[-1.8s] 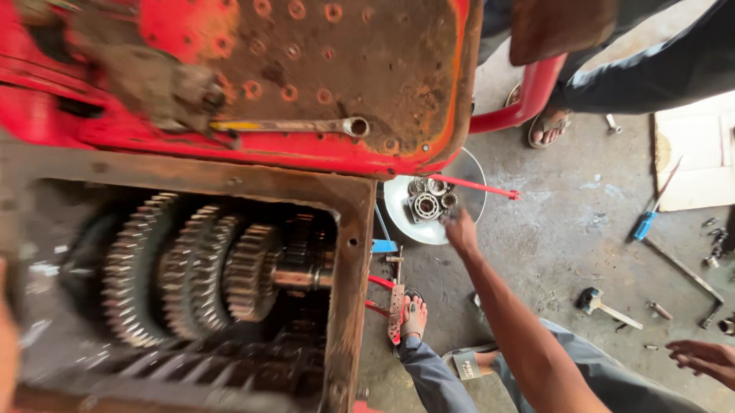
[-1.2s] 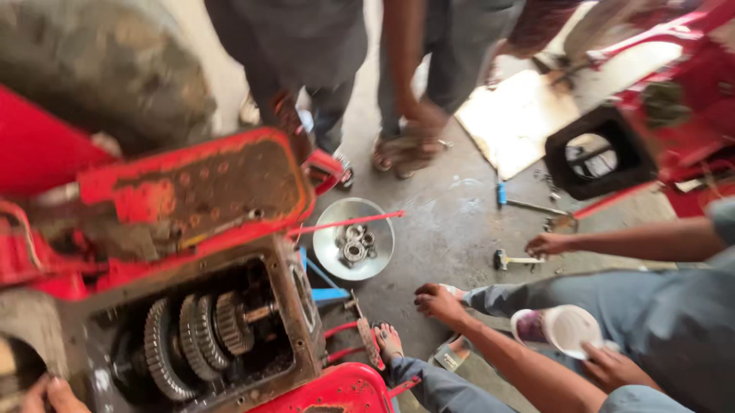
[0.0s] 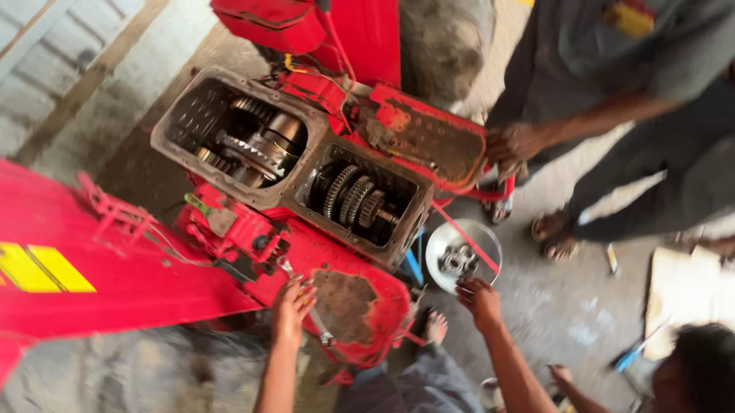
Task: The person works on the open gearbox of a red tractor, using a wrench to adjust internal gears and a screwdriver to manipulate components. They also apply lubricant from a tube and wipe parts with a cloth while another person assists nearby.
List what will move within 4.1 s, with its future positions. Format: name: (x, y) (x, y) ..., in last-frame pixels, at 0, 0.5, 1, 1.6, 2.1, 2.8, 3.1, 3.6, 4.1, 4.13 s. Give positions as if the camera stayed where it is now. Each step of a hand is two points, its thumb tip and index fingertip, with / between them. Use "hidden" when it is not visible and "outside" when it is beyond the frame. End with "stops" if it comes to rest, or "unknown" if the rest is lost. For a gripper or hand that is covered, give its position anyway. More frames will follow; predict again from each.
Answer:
blue-handled screwdriver: (639, 348) (639, 348) (639, 348) (639, 348) (543, 361) (439, 296) (373, 292) (425, 224) (407, 116) (398, 115)
left hand: (296, 277)/(301, 269) (272, 317)/(290, 298) (259, 313)/(278, 296) (309, 258)/(325, 255) (287, 276)/(303, 273) (377, 263)/(387, 260) (328, 255)/(343, 254) (356, 229)/(366, 236) (300, 183)/(289, 167) (299, 182)/(287, 167)
right hand: (467, 275)/(461, 269) (410, 219)/(402, 218) (408, 243)/(401, 241) (480, 310)/(480, 299) (505, 366)/(529, 339) (415, 307)/(413, 300) (415, 316)/(404, 295) (420, 215)/(419, 195) (305, 94)/(315, 91) (300, 94)/(311, 90)

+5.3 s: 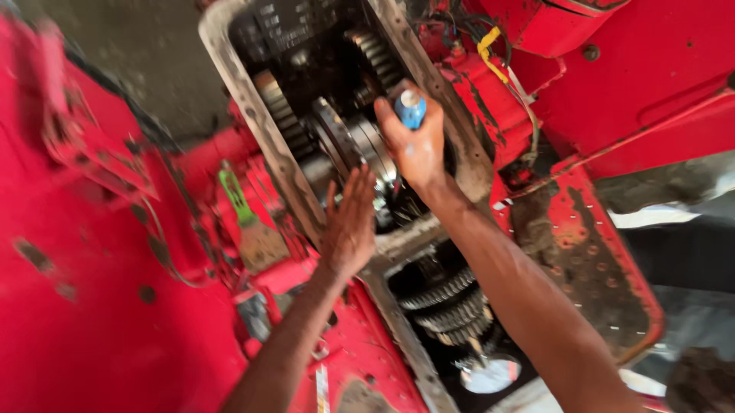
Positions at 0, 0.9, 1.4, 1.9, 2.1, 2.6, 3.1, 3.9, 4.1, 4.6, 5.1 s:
blue-handled screwdriver: (409, 112) (404, 102) (417, 107) (406, 125) (428, 160) (400, 113) (411, 120) (582, 304) (556, 303) (598, 238) (554, 174)
left hand: (361, 213)/(370, 175) (357, 202)/(358, 167) (354, 207)/(352, 168) (354, 212)/(357, 169) (349, 214)/(354, 167) (347, 211)/(352, 165) (350, 206)/(356, 164) (343, 197)/(351, 155) (341, 196)/(350, 153) stops
right hand: (379, 107)/(395, 127) (370, 100)/(382, 111) (379, 107)/(389, 115) (375, 121)/(388, 134) (382, 127)/(391, 132) (367, 107)/(382, 122) (380, 111)/(390, 121) (638, 316)/(634, 303) (597, 315)/(597, 301) (586, 233)/(574, 216) (584, 112)/(562, 130)

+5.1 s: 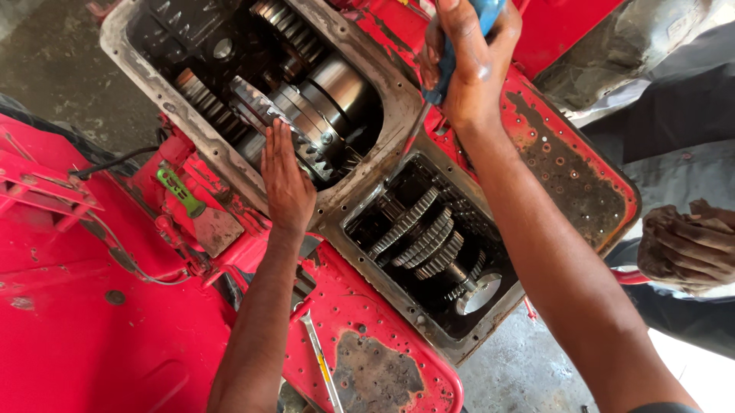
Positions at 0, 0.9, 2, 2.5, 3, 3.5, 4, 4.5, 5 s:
blue-handled screwdriver: (443, 71) (486, 196) (365, 184) (363, 185) (368, 186) (372, 189) (369, 188) (365, 188) (360, 186)
steel gear cluster on shaft: (426, 241) (426, 241) (413, 230) stops
left hand: (291, 171)/(282, 125) (448, 265)/(444, 256) (379, 226)/(380, 226) (379, 226)/(378, 226) (381, 226)/(381, 225) (383, 229)/(384, 229) (381, 227)/(382, 226) stops
right hand: outside/(446, 27) (546, 157)/(528, 157) (408, 254)/(443, 215) (415, 263)/(446, 215) (403, 248)/(441, 192) (408, 251)/(441, 191) (411, 254)/(442, 196) (408, 251)/(443, 194) (413, 252)/(447, 205)

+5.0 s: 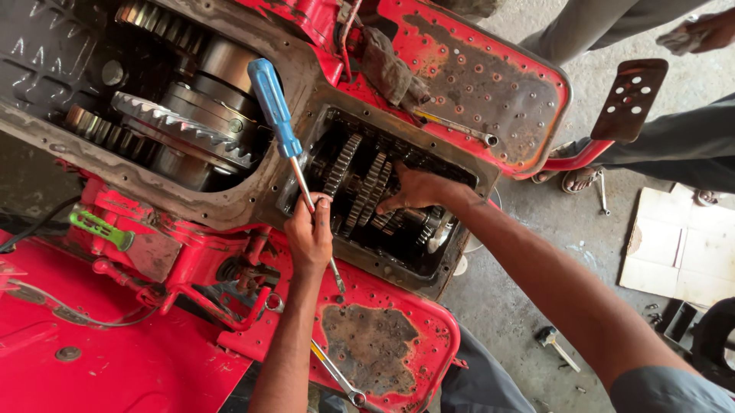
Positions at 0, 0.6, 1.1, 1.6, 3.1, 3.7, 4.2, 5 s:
blue-handled screwdriver: (295, 166) (293, 163) (294, 164) (288, 159) (321, 170) (324, 240) (327, 307) (325, 300)
long steel pry bar: hidden hidden hidden hidden (696, 266) (648, 274) (633, 266) (446, 310)
left hand: (324, 198)/(328, 200) (321, 198)/(325, 199) (319, 197)/(322, 198) (308, 198)/(313, 199) (343, 192)/(343, 189) (333, 206)/(322, 201) (336, 297)/(315, 290) (414, 316)/(410, 297)
right hand: (378, 214)/(400, 157) (382, 221)/(401, 185) (374, 221)/(397, 164) (476, 226)/(463, 226) (458, 221)/(443, 222) (615, 256)/(607, 227) (568, 254)/(552, 254) (375, 295)/(381, 307)

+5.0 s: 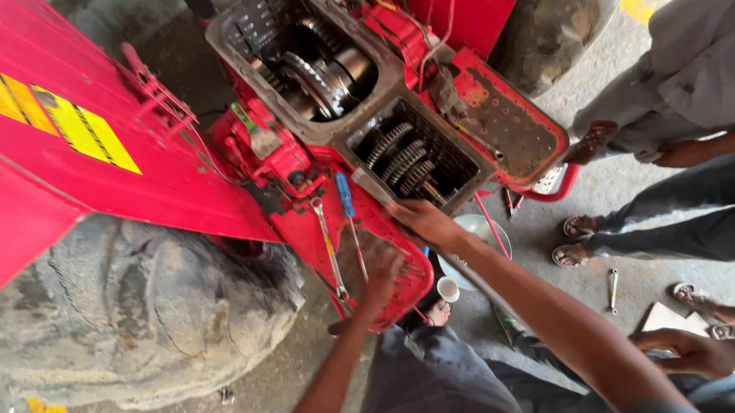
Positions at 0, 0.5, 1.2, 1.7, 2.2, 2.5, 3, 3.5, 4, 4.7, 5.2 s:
long steel pry bar: (431, 239) (377, 236) (349, 209) (385, 236) stops
olive green rag: hidden hidden hidden outside outside outside outside outside (656, 406) (523, 336) (485, 374)
metal-handled hammer: (530, 412) (530, 412) (530, 412) (530, 412) (530, 412) (530, 412) (530, 412) (530, 412) (530, 412) outside (492, 381)
left hand: (405, 266)/(408, 246) (402, 254)/(403, 248) (351, 248)/(341, 224) (336, 223)/(323, 210) (369, 206)/(358, 190) (464, 254)/(470, 239) (475, 293)/(481, 283) (494, 321)/(497, 315) (572, 350)/(577, 345) (478, 321)/(482, 324) (465, 361)/(467, 356)
right hand: (388, 204)/(388, 223) (349, 218)/(361, 210) (344, 221)/(354, 215) (449, 254)/(446, 247) (529, 324)/(522, 320) (526, 333)/(520, 327) (535, 402)/(532, 396) outside (549, 379)/(546, 372) (519, 412)/outside (493, 367)/(483, 367)

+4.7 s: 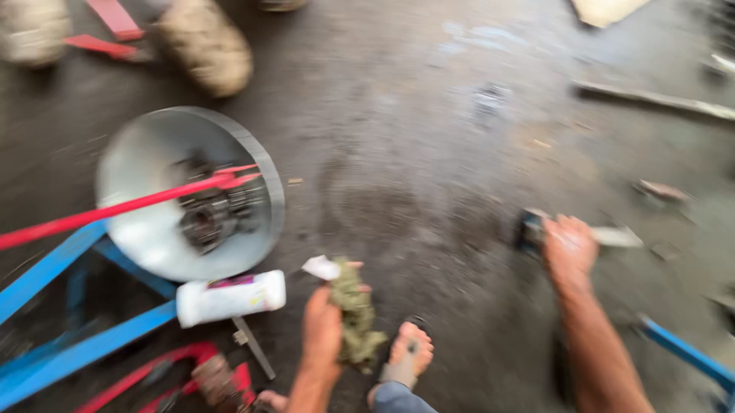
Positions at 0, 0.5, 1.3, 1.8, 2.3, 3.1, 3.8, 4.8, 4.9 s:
olive green rag: (354, 314) (424, 394) outside hidden hidden hidden hidden hidden hidden
metal-handled hammer: (571, 234) (467, 306) outside hidden hidden hidden hidden hidden hidden
left hand: (343, 286)/(358, 268) (412, 330)/(409, 309) outside outside unknown
right hand: (548, 223)/(551, 229) (444, 286)/(440, 292) outside outside unknown

